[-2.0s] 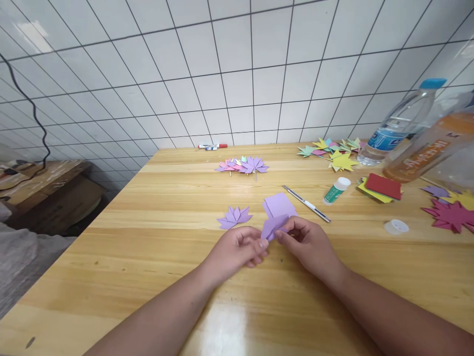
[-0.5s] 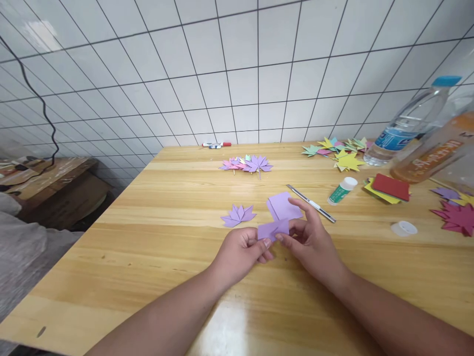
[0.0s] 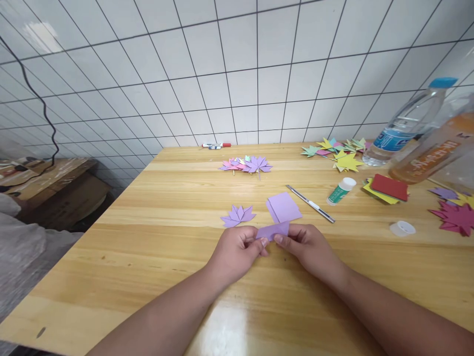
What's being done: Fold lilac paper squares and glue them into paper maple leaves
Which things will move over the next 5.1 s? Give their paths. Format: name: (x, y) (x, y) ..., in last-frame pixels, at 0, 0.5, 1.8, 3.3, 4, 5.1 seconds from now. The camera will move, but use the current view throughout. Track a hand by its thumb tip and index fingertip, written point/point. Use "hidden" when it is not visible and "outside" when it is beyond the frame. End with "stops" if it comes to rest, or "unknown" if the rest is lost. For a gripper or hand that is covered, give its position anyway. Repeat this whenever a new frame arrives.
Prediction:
folded lilac paper piece: (273, 231) (276, 234) (280, 246) (279, 245) (277, 246) (274, 247)
right hand: (274, 237)/(269, 242) (274, 239)/(273, 239) (277, 238)/(279, 238) (285, 232)/(271, 227) (275, 239)/(271, 244) (275, 235)/(269, 246)

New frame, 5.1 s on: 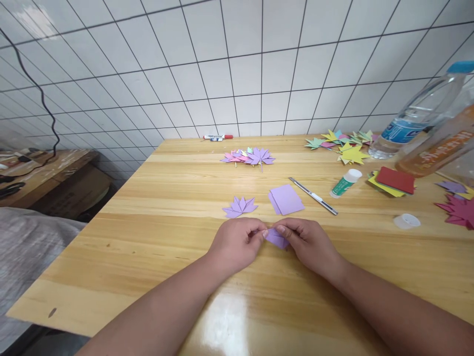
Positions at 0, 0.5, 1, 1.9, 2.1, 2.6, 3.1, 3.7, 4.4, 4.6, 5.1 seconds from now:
folded lilac paper piece: (276, 237) (273, 233) (273, 245) (269, 239) (271, 232) (267, 225) (270, 222) (270, 220) stops
left hand: (265, 232)/(267, 240) (266, 225)/(265, 228) (273, 237)/(266, 249) (270, 233)/(264, 246) (273, 231)/(262, 243) (270, 223)/(269, 232) (275, 228)/(273, 239) (273, 230)/(270, 237) (270, 230)/(266, 243) (270, 230)/(265, 243) (269, 227)/(265, 239)
right hand: (278, 226)/(271, 237) (276, 227)/(276, 234) (277, 231)/(273, 224) (274, 234)/(276, 240) (274, 230)/(279, 239) (284, 244)/(269, 232) (277, 230)/(279, 233) (274, 233)/(270, 223) (279, 225)/(273, 234) (279, 225)/(274, 235) (284, 222)/(276, 211)

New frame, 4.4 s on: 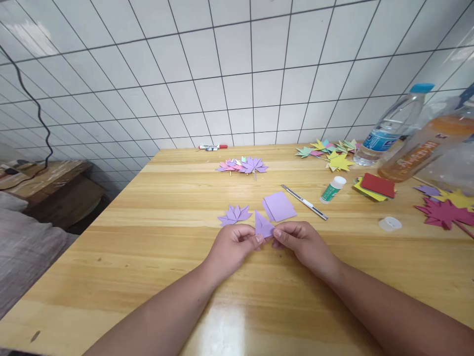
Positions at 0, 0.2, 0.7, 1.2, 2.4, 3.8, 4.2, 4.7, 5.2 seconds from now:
folded lilac paper piece: (262, 227) (262, 227) (261, 225) (264, 234) (260, 237) (264, 234) (273, 230) (264, 226) (264, 229)
left hand: (263, 237)/(260, 250) (264, 237)/(259, 250) (262, 234)/(259, 246) (261, 231)/(261, 241) (265, 238)/(262, 232) (266, 239)/(264, 238) (264, 233)/(269, 237) (259, 233)/(260, 240) (263, 236)/(258, 246)
right hand: (272, 231)/(267, 241) (272, 232)/(268, 242) (276, 229)/(269, 219) (278, 236)/(272, 239) (269, 239)/(262, 231) (269, 243)/(267, 236) (270, 239)/(278, 241) (278, 228)/(269, 235) (269, 236)/(275, 244)

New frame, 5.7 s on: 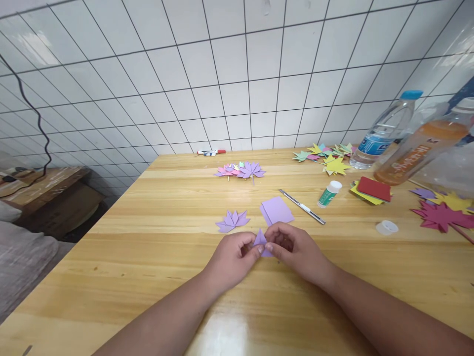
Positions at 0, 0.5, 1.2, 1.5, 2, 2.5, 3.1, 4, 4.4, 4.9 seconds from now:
folded lilac paper piece: (261, 243) (265, 255) (262, 237) (261, 237) (260, 236) (262, 234) stops
left hand: (262, 247)/(252, 258) (263, 257)/(266, 266) (261, 240)/(257, 249) (260, 239)/(257, 247) (258, 238)/(257, 247) (265, 242)/(263, 250) (264, 244)/(264, 251) (261, 241)/(258, 249) (260, 240)/(257, 248) (263, 243)/(257, 253)
right hand: (266, 246)/(267, 244) (270, 243)/(277, 249) (280, 231)/(276, 223) (272, 255)/(261, 253) (276, 253)/(262, 249) (268, 243)/(267, 246) (269, 241)/(269, 245) (264, 241)/(273, 247) (266, 239)/(270, 249) (264, 237)/(273, 247)

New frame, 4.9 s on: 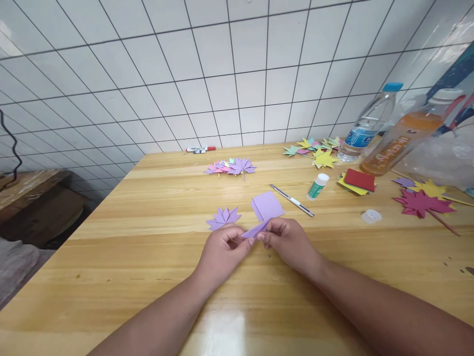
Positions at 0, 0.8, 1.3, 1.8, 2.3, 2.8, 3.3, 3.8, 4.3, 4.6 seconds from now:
folded lilac paper piece: (256, 230) (256, 231) (259, 244) (258, 246) (258, 247) (258, 248) (260, 243) (255, 233) (258, 243) (252, 239)
left hand: (254, 239)/(248, 249) (252, 236)/(253, 239) (255, 244)/(255, 248) (252, 238)/(249, 248) (251, 235)/(248, 248) (248, 241)/(250, 250) (253, 238)/(255, 246) (250, 236)/(248, 243) (251, 239)/(253, 242) (251, 233)/(251, 233)
right hand: (255, 233)/(263, 242) (258, 235)/(265, 242) (258, 235)/(260, 238) (262, 237)/(254, 242) (263, 240)/(252, 245) (254, 239)/(258, 248) (259, 232)/(264, 244) (261, 239)/(250, 224) (259, 235)/(252, 235) (264, 234)/(255, 226)

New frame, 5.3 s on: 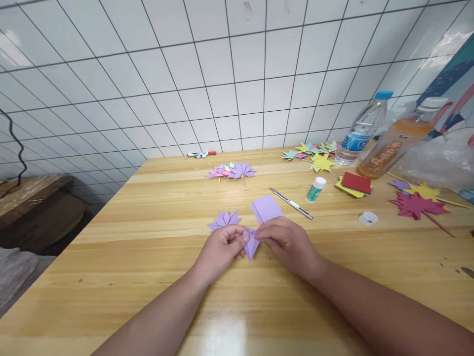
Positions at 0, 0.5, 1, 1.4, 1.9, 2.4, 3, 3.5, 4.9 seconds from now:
left hand: (252, 235)/(254, 235) (253, 237)/(253, 236) (252, 235)/(251, 241) (252, 235)/(251, 241) (251, 236)/(255, 243) (259, 248)/(257, 246) (258, 243)/(251, 247) (255, 238)/(253, 246) (257, 241)/(253, 245)

